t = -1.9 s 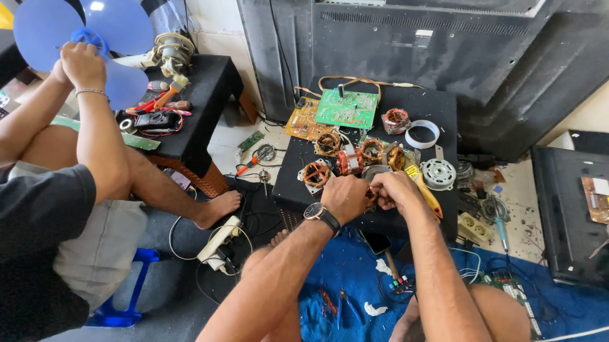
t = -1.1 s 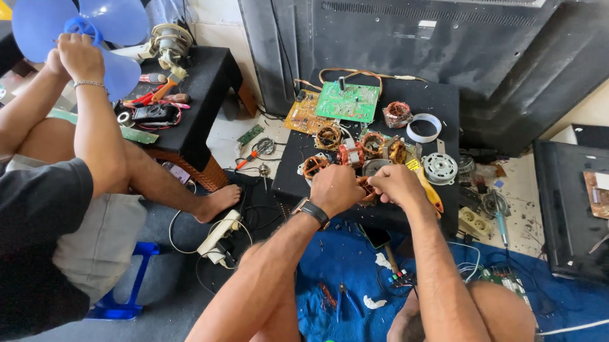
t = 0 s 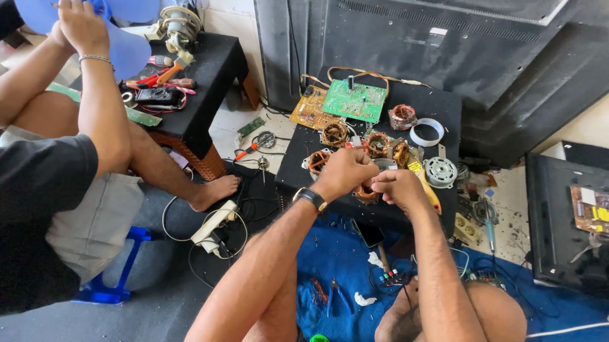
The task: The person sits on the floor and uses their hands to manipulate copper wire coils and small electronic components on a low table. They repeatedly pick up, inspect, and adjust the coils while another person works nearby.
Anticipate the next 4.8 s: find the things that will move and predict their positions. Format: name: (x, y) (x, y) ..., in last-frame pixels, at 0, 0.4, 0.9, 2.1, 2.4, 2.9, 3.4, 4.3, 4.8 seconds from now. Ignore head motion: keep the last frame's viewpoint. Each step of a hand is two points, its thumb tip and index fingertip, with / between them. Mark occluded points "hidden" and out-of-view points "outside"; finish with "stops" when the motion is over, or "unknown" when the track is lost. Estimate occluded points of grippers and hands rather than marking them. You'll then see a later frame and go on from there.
left hand: (376, 173)/(371, 176) (390, 167)/(388, 172) (370, 175)/(373, 176) (366, 178)/(372, 179) (372, 181)/(372, 181) (374, 180)/(373, 179) (372, 176)/(371, 177) (361, 191)/(371, 185) (363, 191)/(371, 185)
right hand: (372, 187)/(372, 182) (372, 187)/(375, 190) (372, 184)/(373, 187) (373, 172)/(372, 171) (382, 165)/(384, 166) (395, 167)/(396, 149) (389, 163)/(390, 160) (376, 221)/(374, 219) (362, 246)/(358, 244)

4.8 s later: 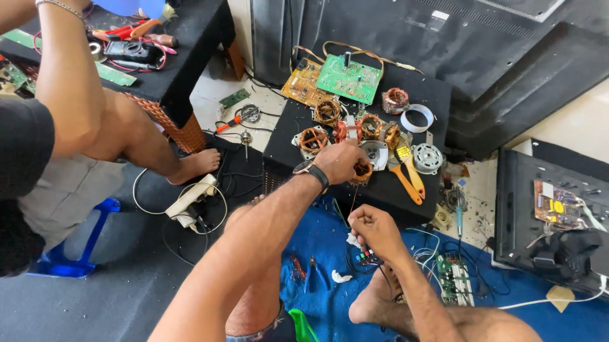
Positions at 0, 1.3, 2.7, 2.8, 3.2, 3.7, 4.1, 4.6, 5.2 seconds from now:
left hand: (354, 171)/(363, 165) (356, 169)/(351, 168) (366, 170)/(365, 173) (369, 172)/(369, 174) (363, 175)/(363, 171) (363, 175)/(358, 164) (358, 168)/(361, 162) (373, 191)/(374, 186) (346, 209)/(341, 212)
right hand: (352, 224)/(347, 222) (359, 201)/(356, 198) (372, 168)/(370, 168) (371, 167)/(370, 167) (370, 165)/(371, 164) (375, 187)/(368, 175) (374, 180)/(369, 173) (375, 176)/(365, 184) (361, 188)/(356, 188)

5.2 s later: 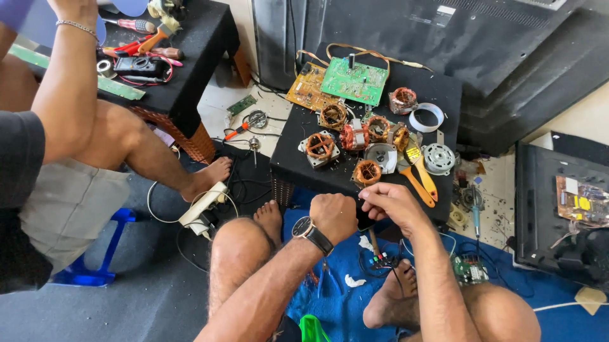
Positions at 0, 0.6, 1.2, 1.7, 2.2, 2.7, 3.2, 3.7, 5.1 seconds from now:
left hand: (351, 215)/(346, 218) (357, 215)/(360, 183) (353, 188)/(354, 187) (371, 164)/(367, 167) (370, 156)/(366, 163) (375, 154)/(368, 160) (373, 152)/(367, 158) (373, 152)/(372, 156) (367, 164)/(362, 169)
right hand: (364, 194)/(360, 193) (386, 166)/(379, 164) (397, 145)/(393, 145) (401, 139)/(398, 137) (385, 150)/(384, 155) (381, 145)/(375, 144) (376, 149)/(371, 150) (378, 147)/(374, 146) (380, 157)/(375, 154)

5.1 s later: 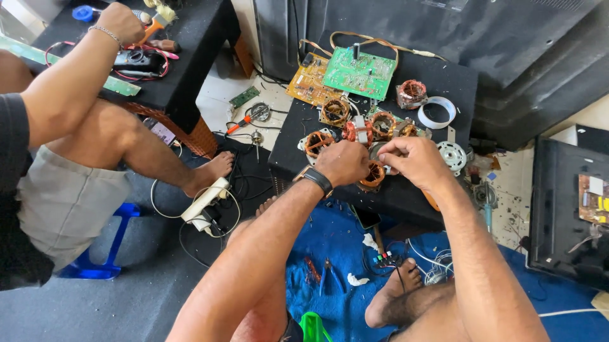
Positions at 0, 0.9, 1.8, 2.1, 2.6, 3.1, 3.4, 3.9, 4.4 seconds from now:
left hand: (368, 164)/(363, 169) (366, 166)/(362, 170) (358, 168)/(354, 170) (342, 186)/(337, 183) (376, 159)/(371, 159) (387, 160)/(382, 158) (388, 154)/(384, 159) (383, 155)/(385, 161) (387, 135)/(376, 124)
right hand: (381, 159)/(376, 154) (374, 172)/(383, 174) (377, 163)/(390, 167) (389, 159)/(391, 165) (392, 157)/(395, 161) (392, 158)/(392, 162) (387, 169)/(392, 168) stops

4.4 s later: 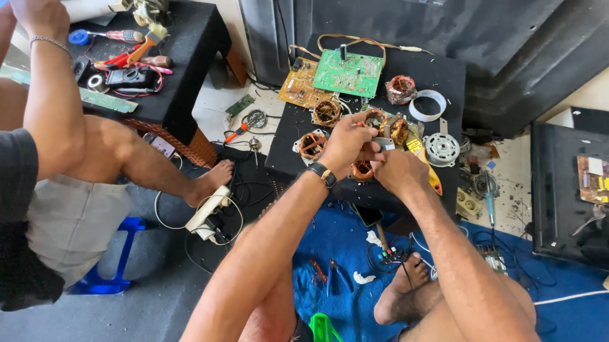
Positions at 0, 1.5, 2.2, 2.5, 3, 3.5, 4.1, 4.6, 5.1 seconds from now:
left hand: (372, 133)/(362, 122) (365, 158)/(359, 166) (365, 162)/(358, 167) (364, 163)/(356, 168) (362, 168)/(355, 173) (363, 171)/(357, 180) (366, 171)/(365, 178) (358, 175)/(359, 181) (357, 173)/(358, 177)
right hand: (377, 162)/(379, 167) (366, 171)/(368, 170) (379, 168)/(380, 166) (375, 163)/(375, 162) (372, 160)/(368, 157) (372, 168)/(363, 164) (377, 170)/(371, 165) (377, 167)/(372, 164) (370, 162)/(367, 159)

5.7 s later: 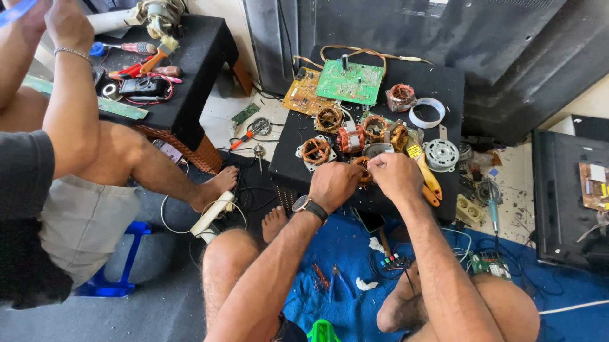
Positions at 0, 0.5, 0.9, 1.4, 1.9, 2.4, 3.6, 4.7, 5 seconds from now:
left hand: (358, 174)/(353, 180) (359, 174)/(357, 177) (358, 172)/(357, 179) (360, 171)/(358, 175) (360, 168)/(364, 168) (360, 176)/(359, 186) (359, 171)/(351, 178) (363, 168)/(359, 173) (361, 168)/(360, 169)
right hand: (369, 166)/(368, 166) (370, 167)/(369, 166) (372, 167)/(371, 165) (372, 167)/(370, 166) (369, 165)/(368, 168) (363, 173)/(359, 175) (368, 155)/(368, 159) (374, 153)/(371, 157) (373, 154)/(370, 158)

